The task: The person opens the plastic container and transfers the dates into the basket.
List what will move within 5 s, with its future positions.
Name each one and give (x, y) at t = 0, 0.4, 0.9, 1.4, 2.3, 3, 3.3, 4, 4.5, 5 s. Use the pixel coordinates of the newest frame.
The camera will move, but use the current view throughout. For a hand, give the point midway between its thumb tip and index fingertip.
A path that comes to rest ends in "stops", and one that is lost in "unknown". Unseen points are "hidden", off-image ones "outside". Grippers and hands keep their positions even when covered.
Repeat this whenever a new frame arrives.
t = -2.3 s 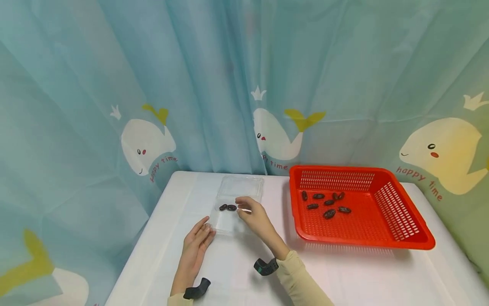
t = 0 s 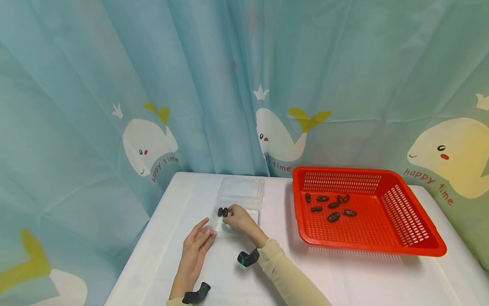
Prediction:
dark brown date: (225, 212) (225, 212) (224, 211) (222, 217) (224, 219) (237, 208) (247, 200) (279, 187) (304, 187) (323, 190)
right hand: (226, 217) (226, 215) (224, 213) (221, 215) (224, 215) (235, 202) (246, 194) (279, 181) (304, 182) (321, 185)

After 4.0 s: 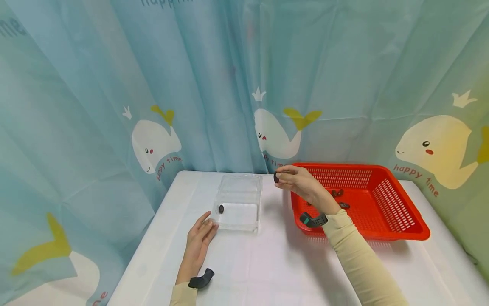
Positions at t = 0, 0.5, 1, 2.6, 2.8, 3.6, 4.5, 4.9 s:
dark brown date: (276, 178) (299, 178) (317, 182) hidden hidden (344, 197) hidden hidden
right hand: (277, 175) (299, 175) (315, 179) unknown

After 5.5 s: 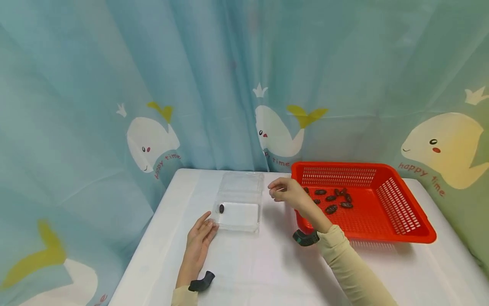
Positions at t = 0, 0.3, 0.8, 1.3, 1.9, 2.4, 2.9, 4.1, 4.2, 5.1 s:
dark brown date: (222, 208) (222, 208) (222, 208) (222, 208) (222, 207) (223, 209) (225, 209) (240, 196) (243, 195) (290, 185)
right hand: (269, 192) (254, 196) (238, 202) (227, 206) (221, 210) (221, 213) (224, 213) (239, 197) (243, 195) (289, 186)

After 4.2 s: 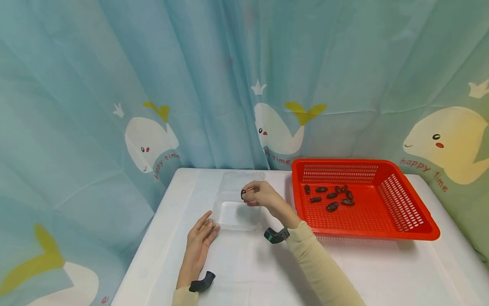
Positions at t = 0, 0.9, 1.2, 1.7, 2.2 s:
dark brown date: (243, 194) (290, 184) (302, 188) (329, 196) (345, 202)
right hand: (243, 194) (289, 184) (303, 188) (328, 198) (343, 203)

